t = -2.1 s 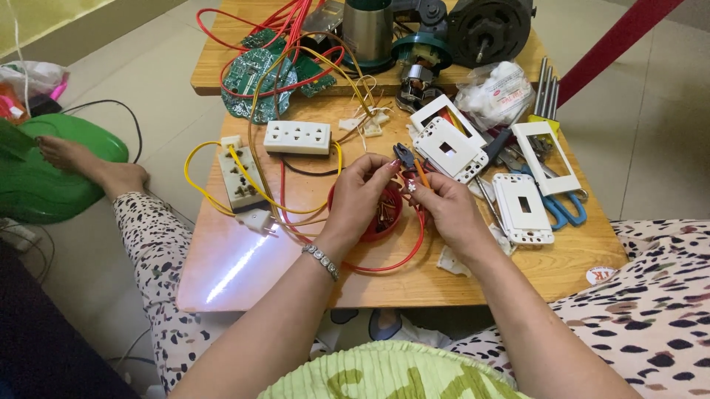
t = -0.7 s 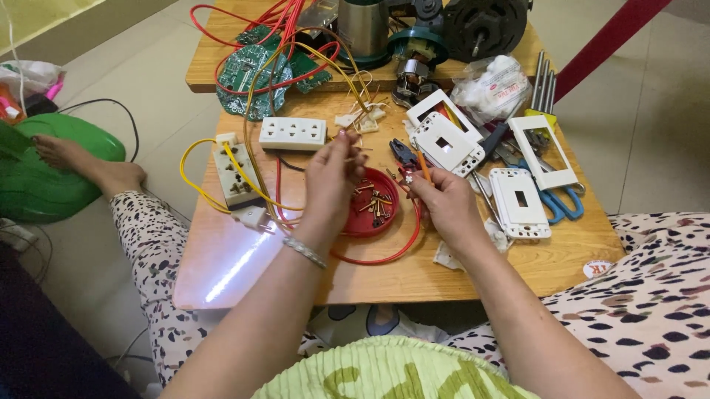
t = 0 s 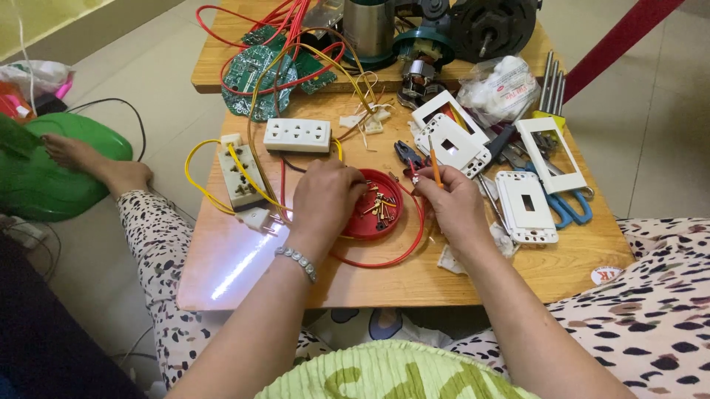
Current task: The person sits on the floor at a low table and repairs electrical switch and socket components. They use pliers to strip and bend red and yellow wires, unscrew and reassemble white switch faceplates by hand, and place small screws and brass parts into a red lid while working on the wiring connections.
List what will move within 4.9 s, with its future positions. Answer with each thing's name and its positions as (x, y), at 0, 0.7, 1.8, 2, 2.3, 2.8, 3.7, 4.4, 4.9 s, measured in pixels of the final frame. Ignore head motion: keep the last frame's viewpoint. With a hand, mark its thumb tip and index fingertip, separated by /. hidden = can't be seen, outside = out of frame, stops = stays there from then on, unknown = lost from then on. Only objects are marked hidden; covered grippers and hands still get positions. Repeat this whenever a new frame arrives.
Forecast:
small brass plug pin: hidden hidden (400, 176) (404, 170) (404, 169) (393, 165) (379, 151) (383, 156) (384, 154)
left hand: (362, 190)/(360, 183) (363, 191)/(357, 182) (394, 182)/(399, 173) (402, 176)/(396, 163) (410, 174)/(402, 171) (382, 162)/(381, 161) (386, 153)/(379, 148) (382, 150)/(379, 153) (378, 151)/(381, 152)

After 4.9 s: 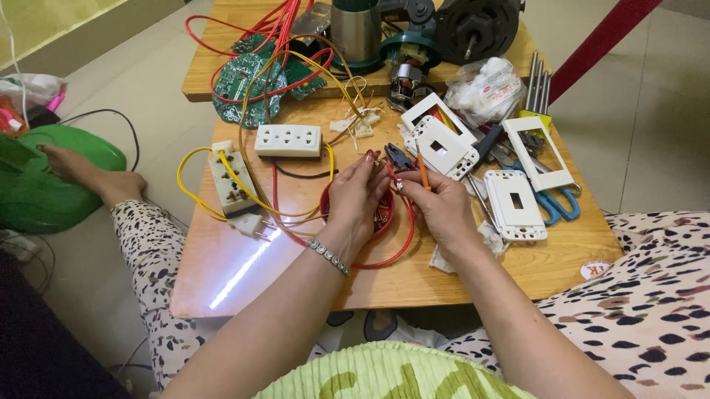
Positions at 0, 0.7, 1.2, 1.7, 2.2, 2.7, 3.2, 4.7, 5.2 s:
small brass plug pin: (375, 158) (376, 164) (378, 162) (379, 159) (382, 155) (384, 151) (382, 150) (388, 152) (390, 154)
left hand: (368, 155)/(371, 156) (367, 159)/(368, 161) (368, 154)/(372, 155) (372, 153)/(375, 151) (378, 154)/(379, 147) (386, 154)/(388, 152) (385, 152)/(388, 152) (388, 157)/(393, 150) (387, 161)/(393, 154)

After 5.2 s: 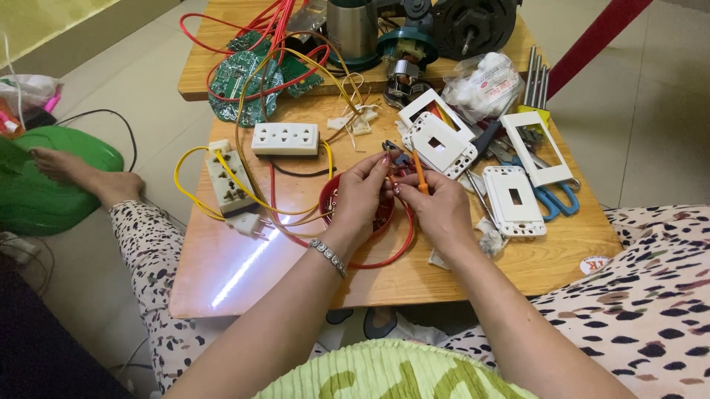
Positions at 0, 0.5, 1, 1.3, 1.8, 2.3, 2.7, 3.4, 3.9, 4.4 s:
orange screwdriver: (420, 174) (423, 174) (423, 174) (423, 175) (422, 171) (425, 179) (427, 178) (433, 179) stops
small brass plug pin: (388, 152) (388, 151) (391, 156) (392, 156) (388, 153) (385, 152) (385, 153) (387, 154) (390, 160) (399, 168)
right hand: (397, 193)/(399, 184) (401, 188)/(401, 181) (403, 189)/(403, 181) (402, 189)/(404, 181) (406, 188)/(405, 176) (428, 197)/(425, 179) (434, 191)/(428, 176) (435, 193)/(432, 176) (442, 193)/(435, 177) (450, 197)/(439, 187)

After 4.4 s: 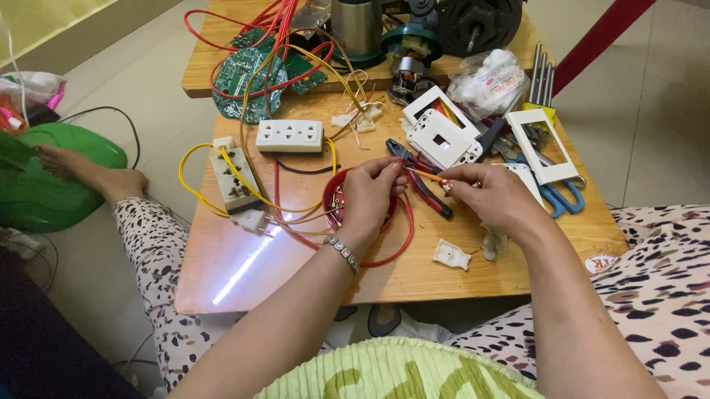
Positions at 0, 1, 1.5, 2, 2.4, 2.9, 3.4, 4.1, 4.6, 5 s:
crumpled whitish wad: (493, 246) (493, 246) (493, 246) (493, 246) (493, 246) (493, 246) (493, 246) (504, 255) (505, 258) (515, 270)
right hand: (454, 195)/(442, 185) (457, 195)/(455, 186) (456, 198)/(455, 183) (458, 188)/(457, 190) (461, 186)/(456, 182) (460, 191)/(457, 184) (459, 182)/(454, 196) (456, 183)/(451, 202) (450, 192)/(447, 183) (454, 195)/(449, 184)

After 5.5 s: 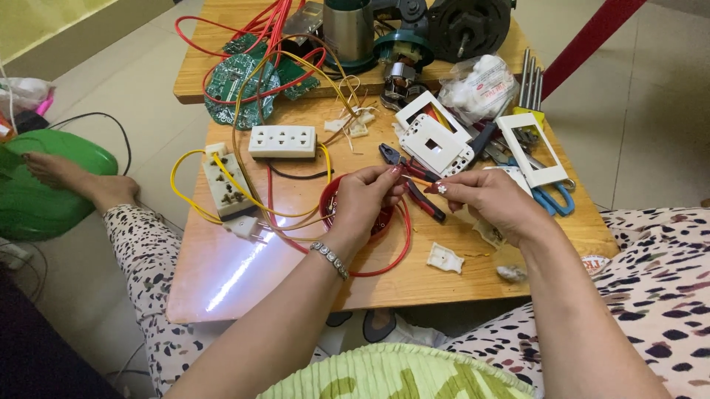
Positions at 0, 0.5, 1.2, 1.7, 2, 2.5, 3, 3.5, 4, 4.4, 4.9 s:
orange screwdriver: (436, 186) (440, 188) (438, 191) (416, 179) (390, 208) stops
red wire with stripped end: (387, 268) (388, 267) (386, 268) (384, 259) (387, 261) (389, 259) (389, 261) (392, 260) (395, 252) (398, 240) (389, 240)
small brass plug pin: (399, 171) (401, 172) (397, 168) (382, 154) (380, 157) (376, 155) (375, 155) (380, 156) (378, 149) (389, 152) (351, 140)
left hand: (396, 171)/(395, 171) (399, 172)/(400, 172) (395, 169)/(398, 168) (384, 158)/(383, 161) (385, 160)/(383, 160) (378, 156)/(379, 157) (373, 148)/(385, 150) (392, 159)/(390, 149) (375, 150)/(382, 148) (389, 156)/(387, 157) (358, 139)/(367, 133)
right hand: (442, 189)/(438, 189) (453, 190)/(445, 193) (442, 188)/(445, 198) (422, 201)/(418, 170) (412, 186)/(406, 176) (403, 194)/(400, 186) (405, 195)/(399, 190) (406, 194)/(405, 190) (409, 202)/(423, 195) (417, 177)/(429, 165) (409, 185)/(403, 183)

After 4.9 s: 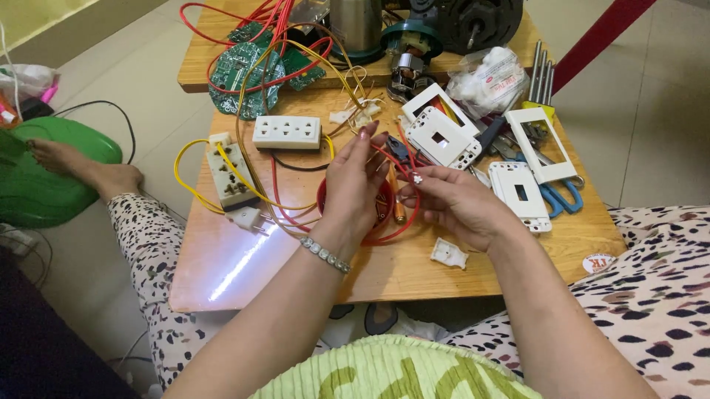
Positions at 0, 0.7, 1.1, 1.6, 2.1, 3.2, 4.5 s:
red wire with stripped end: (394, 234) (405, 210) (394, 234) (390, 236) (397, 226) (357, 223) (357, 223)
round red lid: (355, 198) (360, 176) stops
left hand: (364, 130)/(374, 124) (383, 153)/(399, 151) (366, 138)/(378, 136) (331, 134)/(353, 133) (362, 142)/(360, 140) (393, 194)/(388, 168) (434, 217)/(439, 214)
right hand: (415, 178)/(409, 176) (459, 156)/(455, 149) (411, 177)/(408, 169) (377, 204)/(390, 157) (409, 180)/(406, 172) (485, 173)/(478, 166) (493, 189)/(491, 174)

